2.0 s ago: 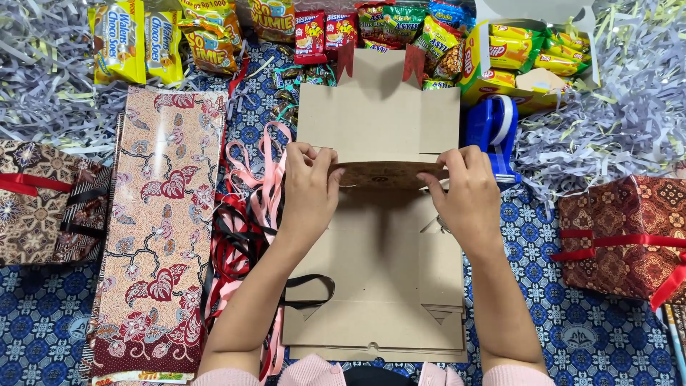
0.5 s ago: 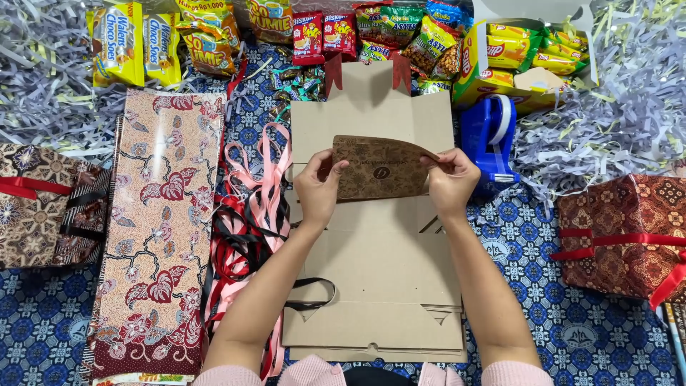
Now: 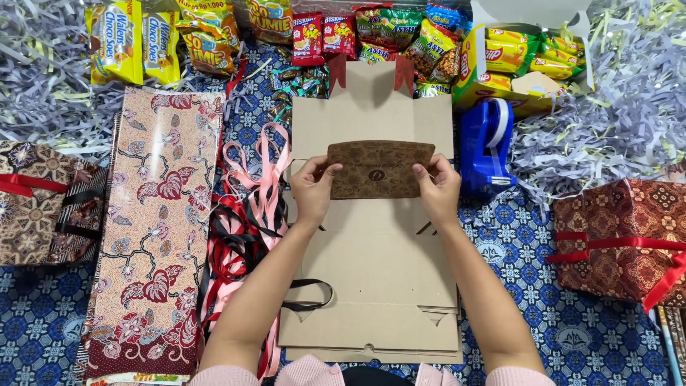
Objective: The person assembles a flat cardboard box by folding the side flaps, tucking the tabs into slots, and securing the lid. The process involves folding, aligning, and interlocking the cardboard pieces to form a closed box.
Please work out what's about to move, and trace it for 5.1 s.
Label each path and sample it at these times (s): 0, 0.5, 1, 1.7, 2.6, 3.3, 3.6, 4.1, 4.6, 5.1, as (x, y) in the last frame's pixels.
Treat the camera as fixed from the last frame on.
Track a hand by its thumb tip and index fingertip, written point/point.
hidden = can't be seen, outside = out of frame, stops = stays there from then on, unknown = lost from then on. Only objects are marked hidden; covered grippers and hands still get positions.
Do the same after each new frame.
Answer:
left hand: (341, 163)/(338, 163) (338, 165)/(337, 174) (350, 171)/(346, 169) (334, 168)/(337, 170) (333, 170)/(341, 169) (329, 170)/(340, 171) (336, 165)/(337, 169) (330, 163)/(327, 161) (327, 169)/(329, 169) (327, 173)/(332, 176)
right hand: (416, 162)/(419, 168) (417, 160)/(416, 160) (414, 161)/(421, 166) (416, 166)/(418, 164) (415, 171)/(420, 165) (425, 163)/(413, 158) (431, 164)/(419, 168) (417, 167)/(421, 176) (422, 165)/(419, 177) (426, 176)/(418, 175)

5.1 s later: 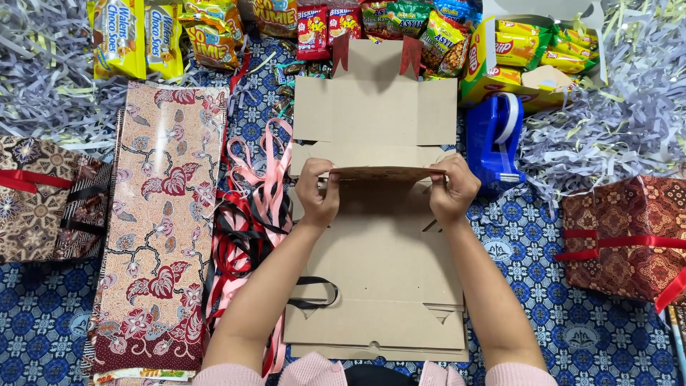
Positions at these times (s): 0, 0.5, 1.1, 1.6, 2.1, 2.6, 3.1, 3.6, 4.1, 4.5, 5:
left hand: (332, 169)/(337, 172) (333, 159)/(334, 161) (339, 158)/(336, 161) (339, 158)/(333, 152) (340, 163)/(336, 164) (330, 159)/(328, 163) (341, 166)/(333, 166) (340, 164)/(332, 166) (340, 163)/(337, 164) (329, 170)/(335, 173) (334, 164)/(334, 175)
right hand: (434, 173)/(425, 171) (424, 162)/(423, 170) (418, 162)/(421, 167) (410, 161)/(423, 172) (412, 165)/(423, 173) (403, 169)/(413, 170) (413, 160)/(420, 160) (406, 166)/(418, 161) (420, 160)/(422, 164) (428, 156)/(424, 169) (422, 162)/(423, 165)

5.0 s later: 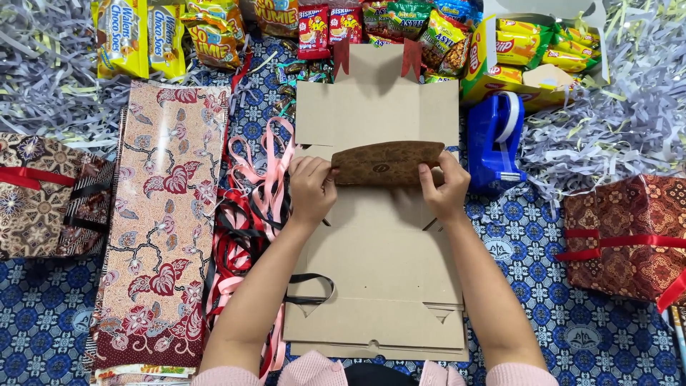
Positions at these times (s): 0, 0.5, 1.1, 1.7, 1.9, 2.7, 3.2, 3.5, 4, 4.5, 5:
left hand: (334, 162)/(334, 174) (332, 170)/(339, 175) (335, 175)/(340, 180) (333, 174)/(322, 162) (340, 177)/(337, 164) (351, 196)/(349, 189) (351, 197)/(348, 192) (350, 194)/(350, 198) (350, 196)/(354, 200) (346, 184)/(356, 191) (335, 178)/(347, 188)
right hand: (422, 161)/(423, 163) (426, 178)/(416, 173) (429, 178)/(417, 170) (422, 172)/(439, 162) (414, 176)/(424, 158) (418, 190)/(412, 188) (393, 183)/(395, 194) (382, 191)/(380, 193) (379, 190)/(376, 196) (378, 185)/(381, 190) (406, 176)/(405, 183)

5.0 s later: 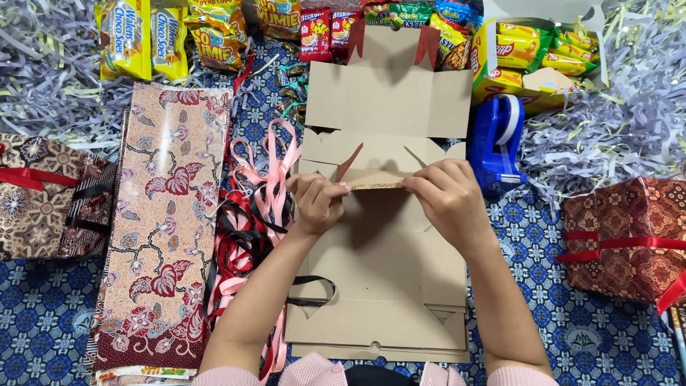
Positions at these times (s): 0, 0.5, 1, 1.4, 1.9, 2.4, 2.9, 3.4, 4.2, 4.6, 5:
die-cut cardboard box with brown and red printed outside: (384, 139) (383, 139) (380, 144) (371, 170) (369, 178) (355, 176) (362, 139) stops
left hand: (337, 180)/(349, 189) (352, 194)/(348, 178) (325, 173)/(326, 164) (291, 155)/(291, 156) (277, 149)/(258, 143) (259, 152)/(249, 138) (369, 216)/(367, 173) (355, 189)/(355, 168) (367, 184)/(369, 176) (367, 178)/(364, 175) (366, 173)/(361, 172)
right hand: (408, 178)/(407, 184) (413, 186)/(413, 178) (404, 187)/(415, 186) (386, 227)/(375, 213) (474, 206)/(437, 171) (439, 182)/(443, 174) (433, 183)/(435, 174) (439, 184)/(439, 177) (415, 193)/(414, 188) (413, 189)/(419, 183) (445, 204)/(434, 199)

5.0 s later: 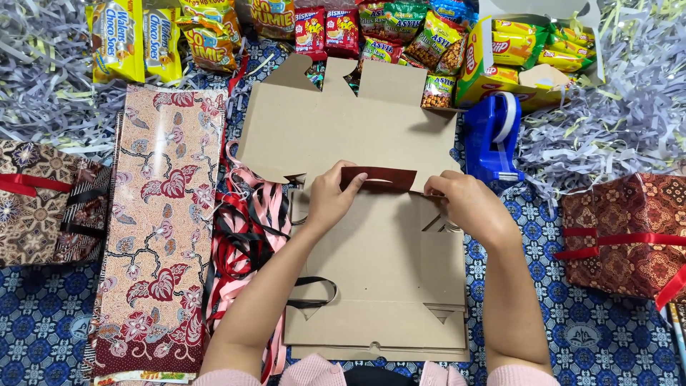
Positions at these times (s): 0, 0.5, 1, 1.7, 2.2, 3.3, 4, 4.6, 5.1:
die-cut cardboard box with brown and red printed outside: (359, 134) (357, 133) (356, 133) (356, 134) (355, 135) (351, 140) (343, 159) (340, 163) (340, 152)
left hand: (363, 173)/(358, 172) (362, 172)/(357, 173) (364, 175)/(358, 176) (365, 177)/(357, 176) (368, 182)/(360, 179) (365, 181)/(349, 191) (354, 221)/(334, 205) (321, 222)/(331, 225) (315, 222)/(328, 214)
right hand: (442, 203)/(432, 198) (412, 187)/(411, 192) (414, 175)/(413, 177) (407, 180)/(406, 182) (402, 183)/(401, 189) (385, 209)/(388, 220) (415, 163)/(421, 139) (419, 172)/(414, 159) (437, 168)/(418, 156)

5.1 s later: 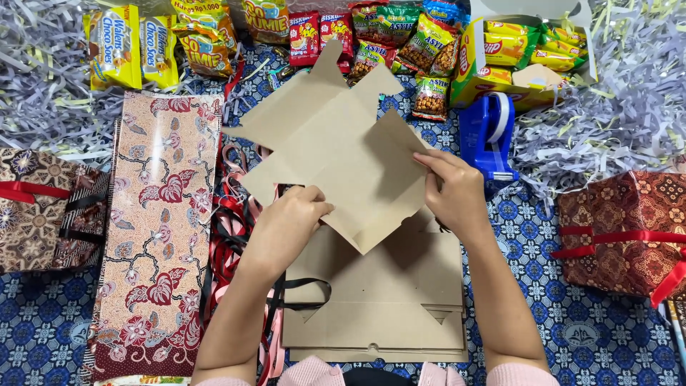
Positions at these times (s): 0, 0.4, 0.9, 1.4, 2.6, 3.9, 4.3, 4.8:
die-cut cardboard box with brown and red printed outside: (334, 155) (386, 123) (363, 134) (358, 131) (361, 128) (368, 136) stops
left hand: (311, 225)/(324, 217) (330, 192)/(345, 161) (324, 203)/(333, 196) (373, 226)/(360, 187) (347, 244)/(347, 229) (357, 210)/(358, 194) (358, 204)/(353, 196) (351, 195)/(344, 192)
right hand: (432, 170)/(412, 159) (463, 174)/(455, 154) (404, 196)/(396, 198) (376, 202)/(372, 199) (379, 191)/(381, 191) (384, 196)/(377, 201) (401, 186)/(387, 188) (445, 179)/(427, 176)

